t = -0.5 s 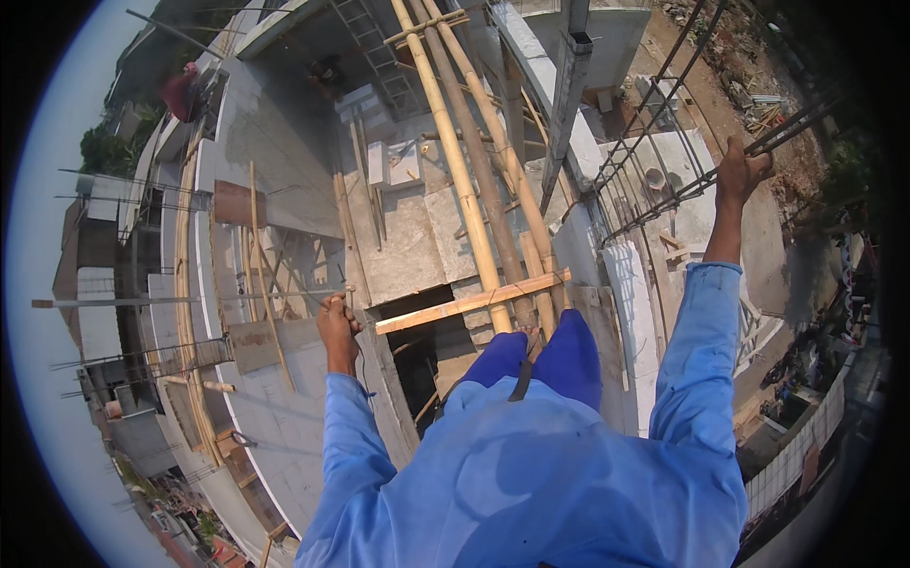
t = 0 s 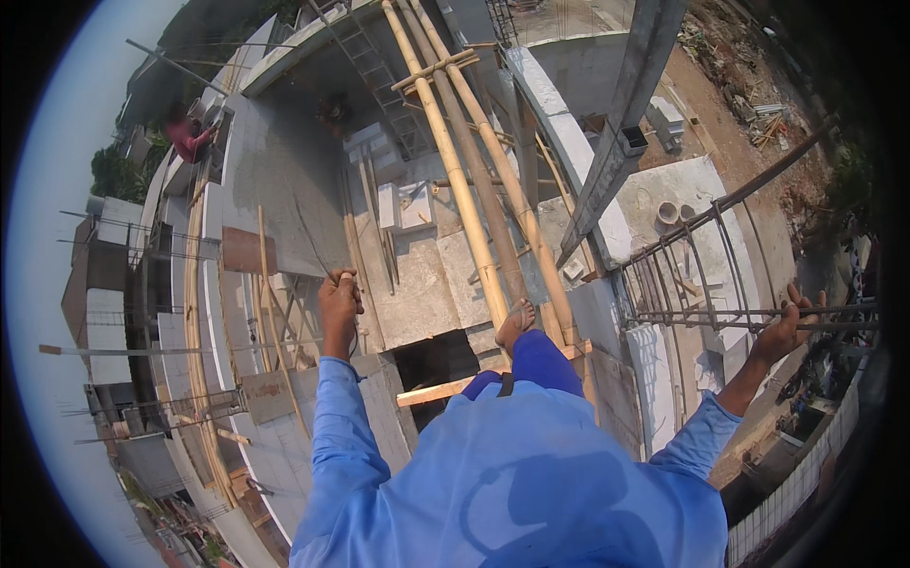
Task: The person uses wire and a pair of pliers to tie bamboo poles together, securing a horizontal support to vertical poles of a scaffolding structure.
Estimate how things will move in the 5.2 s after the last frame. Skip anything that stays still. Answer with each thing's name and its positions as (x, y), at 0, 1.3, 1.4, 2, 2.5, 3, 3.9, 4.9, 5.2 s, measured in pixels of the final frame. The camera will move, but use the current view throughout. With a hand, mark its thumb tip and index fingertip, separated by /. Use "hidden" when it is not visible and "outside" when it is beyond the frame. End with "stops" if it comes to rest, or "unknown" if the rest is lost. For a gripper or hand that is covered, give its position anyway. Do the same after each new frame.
thin dark tie wire: (318, 253) (374, 168) (372, 158) (350, 131) (336, 107) (366, 60) outside outside outside
left hand: (346, 280)/(352, 280) (370, 195)/(371, 202) (365, 190)/(366, 197) (349, 145)/(351, 151) (345, 116)/(346, 122) (359, 62)/(359, 68) (350, 1)/(351, 5) outside outside
right hand: (789, 303)/(810, 288) (532, 84)/(536, 77) (532, 54)/(538, 47) outside outside outside outside outside outside

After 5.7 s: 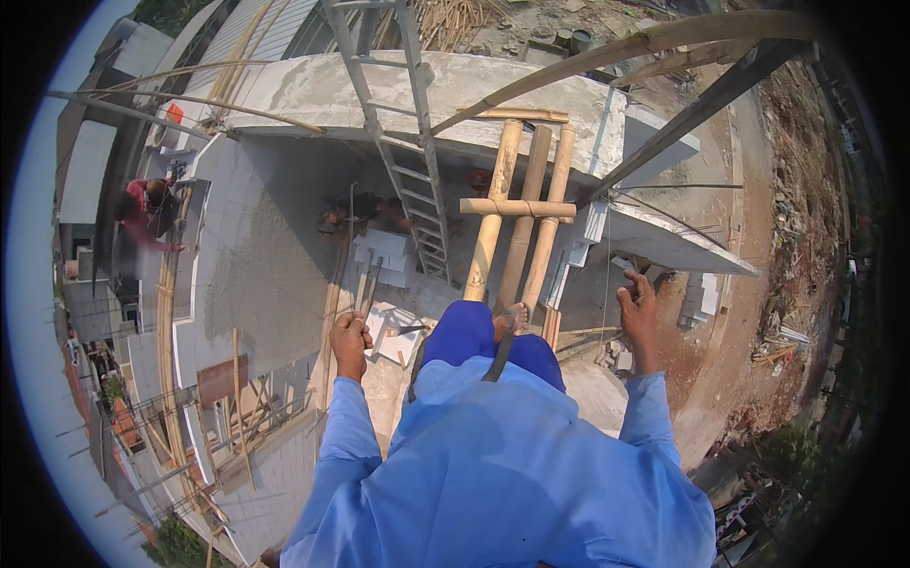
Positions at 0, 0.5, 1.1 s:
thin dark tie wire: (358, 287) (371, 254) (210, 132)
left hand: (363, 324)/(366, 317) (335, 223)/(350, 226) (233, 124)/(255, 130)
right hand: (623, 293)/(627, 277) (555, 92)/(553, 76) outside

